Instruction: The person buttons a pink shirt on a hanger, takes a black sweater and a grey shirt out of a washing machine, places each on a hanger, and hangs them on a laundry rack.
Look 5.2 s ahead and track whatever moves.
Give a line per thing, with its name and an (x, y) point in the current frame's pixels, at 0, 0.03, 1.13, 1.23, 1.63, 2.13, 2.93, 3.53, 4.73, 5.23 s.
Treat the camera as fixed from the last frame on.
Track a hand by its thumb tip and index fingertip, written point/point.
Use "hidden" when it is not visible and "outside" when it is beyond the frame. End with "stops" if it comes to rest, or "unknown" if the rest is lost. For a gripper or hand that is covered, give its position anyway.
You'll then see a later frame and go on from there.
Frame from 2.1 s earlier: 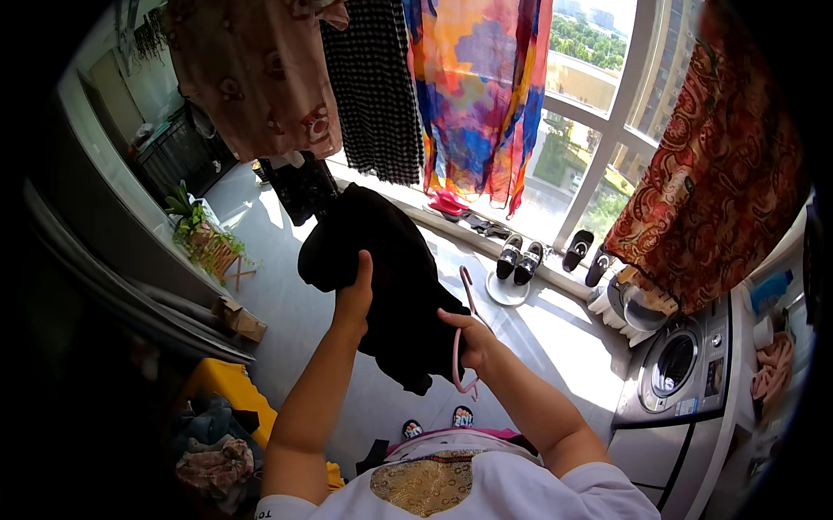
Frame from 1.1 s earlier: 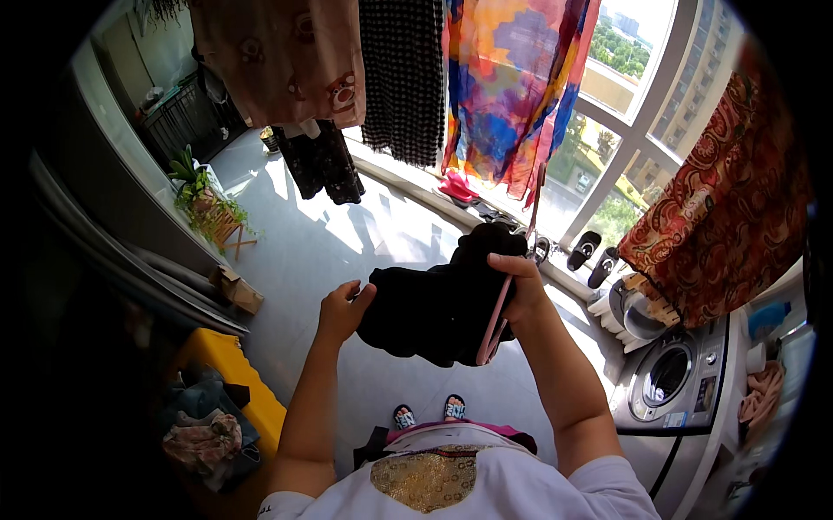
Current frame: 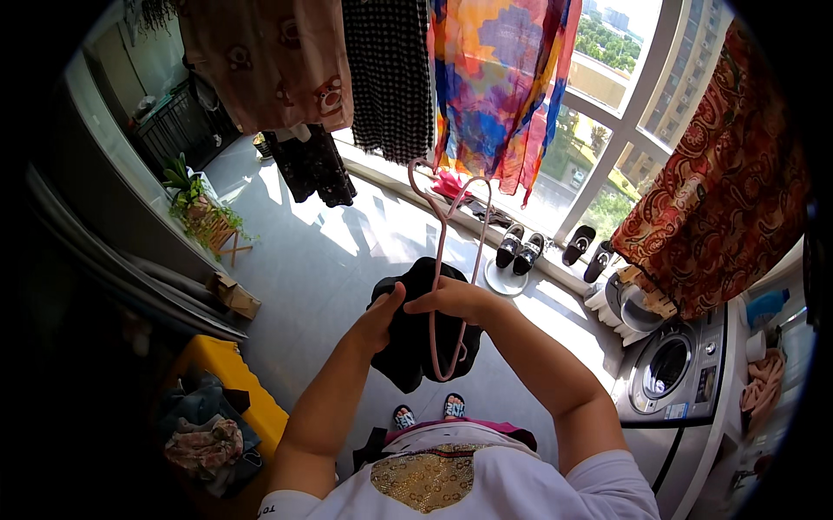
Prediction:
black sweater: (416, 338) (417, 339) (358, 316) (351, 309) (366, 305) (389, 317) (449, 316) (418, 369) (426, 321) (420, 320)
pink plastic hanger: (449, 260) (446, 260) (492, 319) (474, 334) (470, 305) (438, 303) (509, 339) (463, 384) (396, 300) (325, 271)
left hand: (395, 284)/(427, 288) (396, 286)/(426, 289) (323, 263)/(345, 258) (324, 262)/(347, 257) (328, 259)/(349, 252) (391, 296)/(403, 268) (446, 328)/(457, 298) (435, 329)/(412, 298) (385, 289)/(384, 274) (270, 219)/(283, 212)
right hand: (408, 310)/(406, 305) (407, 313)/(405, 308) (520, 321)/(510, 328) (509, 335)/(503, 341) (480, 314)/(471, 294) (441, 318)/(449, 327) (441, 320)/(436, 300) (426, 315)/(411, 325) (450, 272)/(437, 280) (491, 288)/(479, 303)

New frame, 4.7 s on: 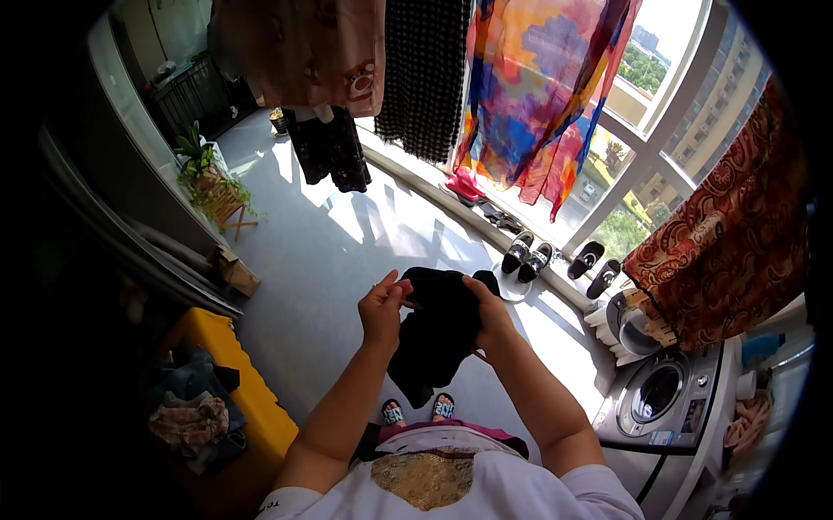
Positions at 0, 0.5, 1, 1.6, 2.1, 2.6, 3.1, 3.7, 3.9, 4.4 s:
black sweater: (436, 325) (431, 323) (421, 344) (427, 341) (411, 316) (396, 291) (388, 315) (426, 323) (430, 316) (436, 317)
pink plastic hanger: (407, 299) (338, 261) (422, 303) (453, 275) (469, 257) (492, 240) (492, 240) (490, 258) (486, 265) (452, 258)
left hand: (397, 286)/(398, 271) (287, 200)/(300, 194) (447, 220)/(456, 207) (385, 352)/(397, 351) (331, 262)/(329, 255) (296, 248)/(294, 234) (316, 255)/(314, 242) (331, 296)/(326, 284) (348, 297)/(348, 280) (396, 275)/(383, 269)
right hand: (467, 278)/(452, 284) (505, 299)/(490, 311) (425, 281)/(423, 255) (450, 268)/(456, 265) (465, 256)/(474, 259) (486, 234)/(493, 239) (494, 236)/(501, 240) (485, 258)/(493, 257) (483, 268)/(491, 269) (484, 256)/(481, 232)

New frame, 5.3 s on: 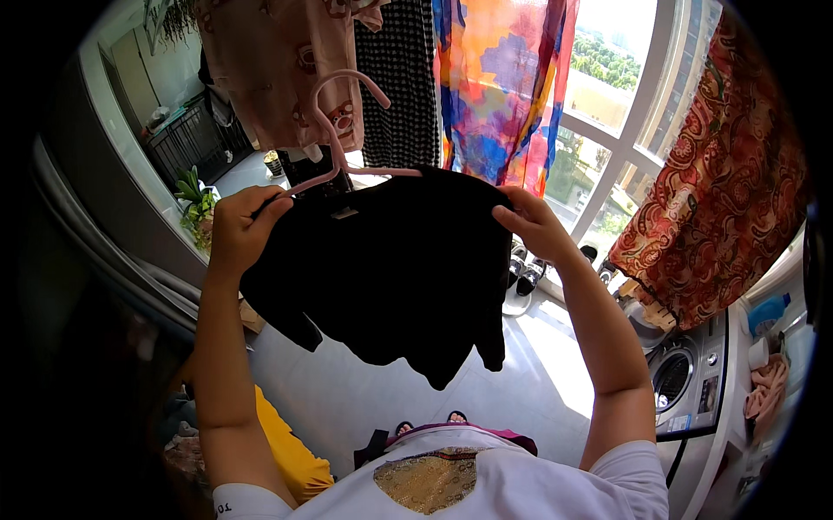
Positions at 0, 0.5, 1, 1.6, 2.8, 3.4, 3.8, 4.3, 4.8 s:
black sweater: (391, 273) (390, 235) (338, 219) (364, 103) (400, 4) (446, 27) (428, 19) (435, 18) outside
pink plastic hanger: (341, 166) (336, 113) (301, 63) outside hidden hidden hidden hidden hidden
left hand: (290, 202)/(285, 193) (278, 155)/(274, 144) (245, 121)/(225, 91) (269, 148)/(259, 133) outside (312, 136)/(306, 140) (335, 127)/(336, 123) (316, 123)/(308, 119) (292, 46)/(253, 26)
right hand: (499, 201)/(488, 197) (504, 145)/(510, 133) (474, 81)/(488, 91) outside unknown

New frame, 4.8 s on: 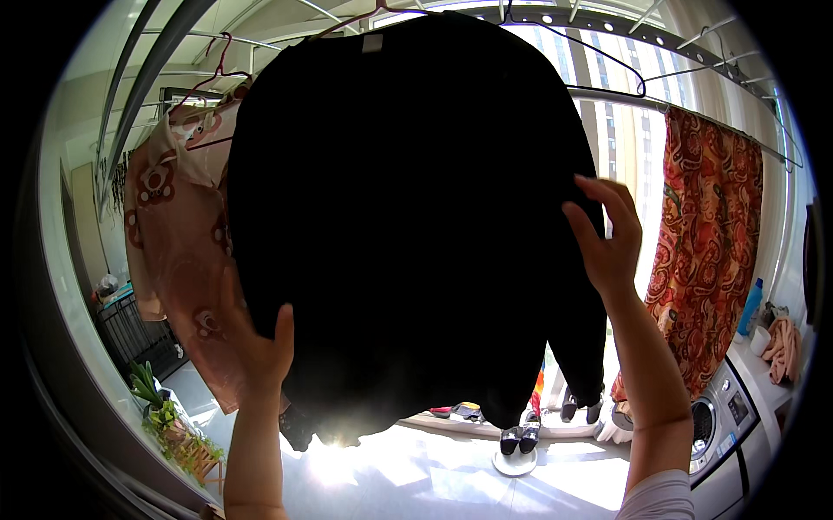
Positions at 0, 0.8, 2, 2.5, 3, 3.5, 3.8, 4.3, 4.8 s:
black sweater: (410, 227) (410, 224) (391, 223) (395, 244) (402, 247) (393, 241) (401, 271) (400, 280) (420, 271)
left hand: (284, 304)/(228, 269) (367, 73)/(362, 67) (267, 61)/(260, 77) (245, 166)/(263, 172) (245, 163)/(266, 176) (219, 213)/(199, 205) (223, 200)/(194, 187) (264, 276)/(231, 264) (342, 432)/(325, 405)
right hand: (569, 205)/(578, 183) (448, 67)/(457, 62) (509, 34)/(527, 44) (400, 309)/(398, 248) (389, 452)/(375, 428) (379, 374)/(350, 329) (483, 447)/(478, 409) (486, 445)/(499, 421) (445, 439)/(451, 410)

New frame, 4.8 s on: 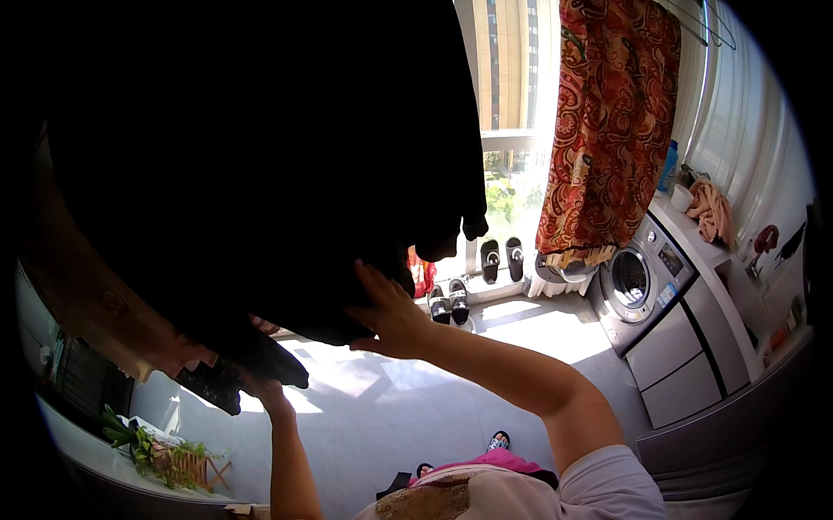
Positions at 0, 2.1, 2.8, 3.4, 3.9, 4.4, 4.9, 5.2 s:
black sweater: (273, 169) hidden hidden hidden hidden hidden (267, 193) (267, 193)
grey shirt: hidden (632, 289) (636, 289) (614, 285) (625, 274) (643, 277) (625, 303) (659, 280)
left hand: (267, 382)/(241, 360) (613, 290)/(610, 290) (607, 289)/(606, 289) (607, 282)/(613, 288) (609, 267)/(614, 272) (606, 286)/(600, 284) (629, 304)/(628, 299) (636, 283)/(619, 267)
right hand: (365, 346)/(357, 312) (619, 296)/(629, 290) (632, 294)/(633, 294) (607, 298)/(607, 293) (636, 278)/(633, 278) (672, 277)/(668, 273) (613, 310)/(609, 308) (614, 297)/(584, 285)

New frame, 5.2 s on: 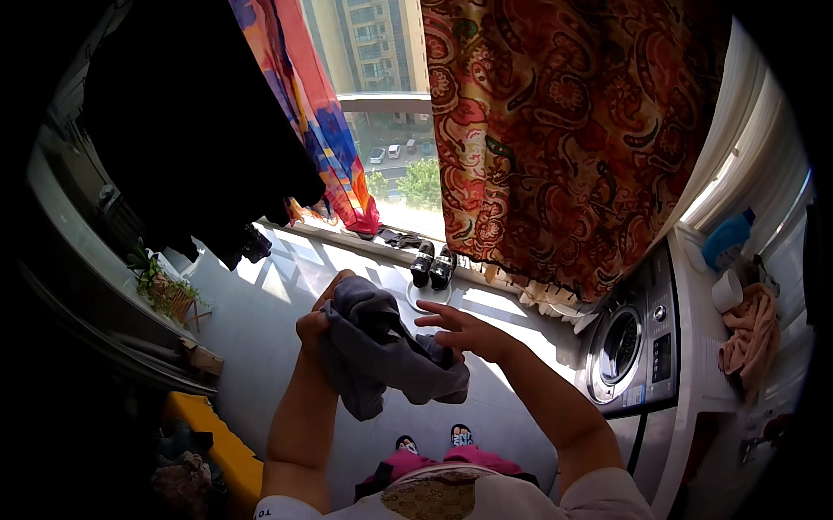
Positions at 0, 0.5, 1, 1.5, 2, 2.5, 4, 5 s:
grey shirt: (380, 351) (292, 389) (236, 385) (246, 374) (267, 375) (310, 398) (368, 345) (256, 355)
left hand: (325, 317)/(357, 291) (265, 352)/(266, 328) (145, 274)/(156, 284) (194, 296)/(218, 285) (204, 285)/(218, 279) (322, 301)/(341, 304) (296, 284)/(306, 273) (179, 280)/(190, 269)
right hand: (438, 340)/(422, 302) (342, 280)/(346, 284) (257, 339)/(283, 322) (210, 308)/(205, 279) (276, 359)/(283, 344) (316, 366)/(307, 352) (469, 267)/(464, 267) (337, 238)/(347, 221)

